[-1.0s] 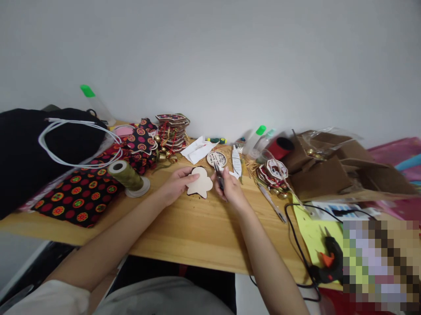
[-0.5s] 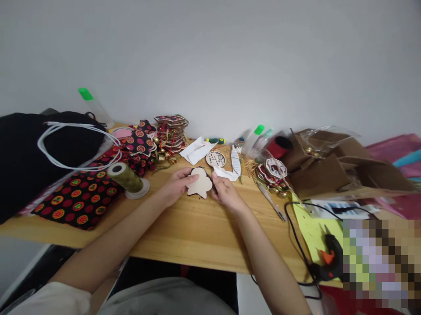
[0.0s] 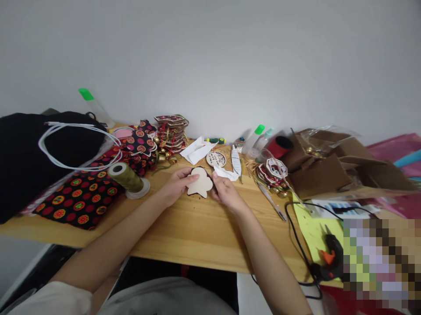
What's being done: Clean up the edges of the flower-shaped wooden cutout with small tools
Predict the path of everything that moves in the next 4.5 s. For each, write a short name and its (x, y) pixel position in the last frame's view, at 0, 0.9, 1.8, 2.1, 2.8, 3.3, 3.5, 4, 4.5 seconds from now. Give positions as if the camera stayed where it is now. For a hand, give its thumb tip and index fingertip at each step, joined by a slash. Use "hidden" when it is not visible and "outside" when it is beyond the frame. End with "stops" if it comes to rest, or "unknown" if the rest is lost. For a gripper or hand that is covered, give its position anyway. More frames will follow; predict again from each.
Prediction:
flower-shaped wooden cutout with patterned fabric: (199, 182) (199, 182) (198, 184) (197, 185) (196, 183) (182, 173) (183, 176) (179, 179) (190, 191)
blue-handled thread snips: (214, 183) (214, 183) (213, 184) (213, 184) (213, 182) (210, 183) (210, 185) (236, 180) (237, 182)
left hand: (201, 176)/(201, 174) (202, 177)/(201, 175) (202, 178)/(201, 176) (202, 178)/(201, 177) (199, 176)/(198, 174) (184, 167)/(183, 162) (185, 168)/(184, 163) (190, 166)/(190, 176) (200, 178)/(204, 182)
right hand: (213, 172)/(216, 196) (212, 172)/(214, 192) (212, 172)/(214, 193) (212, 173)/(214, 194) (214, 172)/(216, 194) (208, 173)/(211, 192) (208, 173)/(210, 191) (240, 165)/(228, 183) (245, 164)/(230, 181)

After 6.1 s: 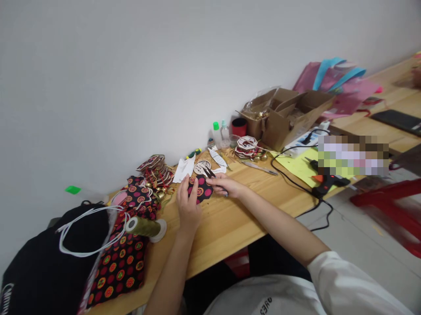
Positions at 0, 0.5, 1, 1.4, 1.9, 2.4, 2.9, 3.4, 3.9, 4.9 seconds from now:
flower-shaped wooden cutout with patterned fabric: (201, 189) (201, 192) (199, 195) (202, 196) (207, 204) (202, 195) (194, 196) (193, 196) (193, 196) (190, 191)
blue-handled thread snips: (213, 179) (213, 180) (213, 177) (210, 181) (213, 189) (214, 182) (211, 182) (215, 181) (211, 183) (220, 176)
left hand: (193, 196)/(199, 178) (199, 195)/(201, 185) (204, 193)/(201, 192) (207, 192)/(205, 194) (210, 205)/(210, 205) (205, 192)/(204, 194) (199, 193)/(197, 188) (198, 197)/(193, 195) (199, 197)/(195, 196) (195, 194)/(190, 200)
right hand: (206, 181)/(216, 184) (205, 183)/(212, 188) (205, 180)/(211, 185) (203, 183)/(207, 190) (211, 202)/(209, 202) (205, 185)/(218, 191) (203, 188)/(210, 191) (206, 184)/(212, 187) (202, 183)/(208, 192) (208, 175)/(218, 182)

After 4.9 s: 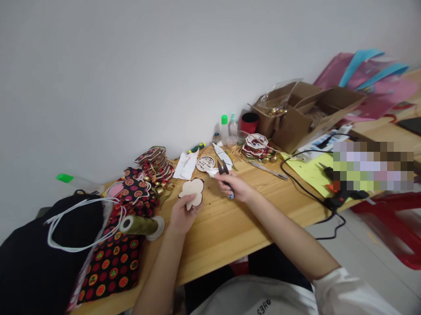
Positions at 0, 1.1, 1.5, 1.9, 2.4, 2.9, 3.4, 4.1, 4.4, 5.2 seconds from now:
blue-handled thread snips: (226, 178) (216, 193) (216, 193) (215, 189) (212, 186) stops
right hand: (213, 176)/(223, 184) (207, 179)/(209, 194) (208, 177)/(212, 194) (207, 177)/(211, 192) (206, 177)/(212, 191) (206, 177)/(211, 192) stops

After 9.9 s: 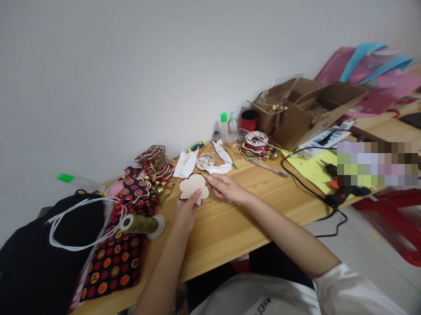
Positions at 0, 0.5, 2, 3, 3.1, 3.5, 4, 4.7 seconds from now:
flower-shaped wooden cutout with patterned fabric: (193, 188) (191, 188) (201, 194) (192, 186) (189, 186) (186, 186) (175, 184) (178, 184)
left hand: (202, 190)/(198, 187) (199, 189)/(194, 184) (195, 199)/(199, 183) (197, 187)/(193, 182) (195, 186)/(191, 180) (190, 185)/(188, 178) (178, 182)/(183, 175) (181, 183)/(184, 177)
right hand: (207, 177)/(214, 188) (209, 173)/(213, 184) (213, 165)/(211, 180) (211, 169)/(208, 178) (209, 172)/(208, 179) (209, 171)/(205, 186) (205, 179)/(205, 196) (203, 179)/(207, 197)

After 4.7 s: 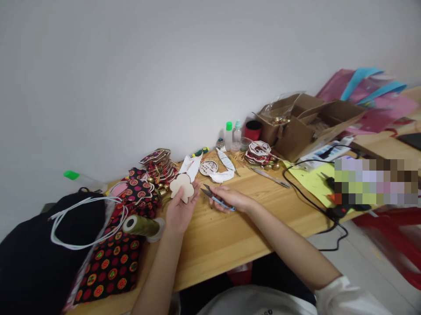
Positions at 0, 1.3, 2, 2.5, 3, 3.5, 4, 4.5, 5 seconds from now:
flower-shaped wooden cutout with patterned fabric: (182, 187) (185, 189) (189, 192) (200, 195) (200, 196) (191, 191) (192, 191) stops
blue-handled thread snips: (218, 199) (223, 194) (222, 189) (223, 180) (221, 181) (215, 187) (213, 193) stops
left hand: (185, 186)/(189, 181) (196, 200)/(192, 193) (194, 192)/(191, 188) (206, 197)/(204, 193) (204, 195)/(201, 191) (197, 189)/(195, 185) (200, 192)/(198, 188) stops
right hand: (208, 184)/(210, 202) (211, 189)/(217, 196) (213, 186)/(217, 190) (211, 184)/(216, 188) (214, 182)/(217, 190) (216, 179)/(210, 194) (211, 186)/(210, 199) (211, 185)/(213, 199) (211, 185)/(215, 198)

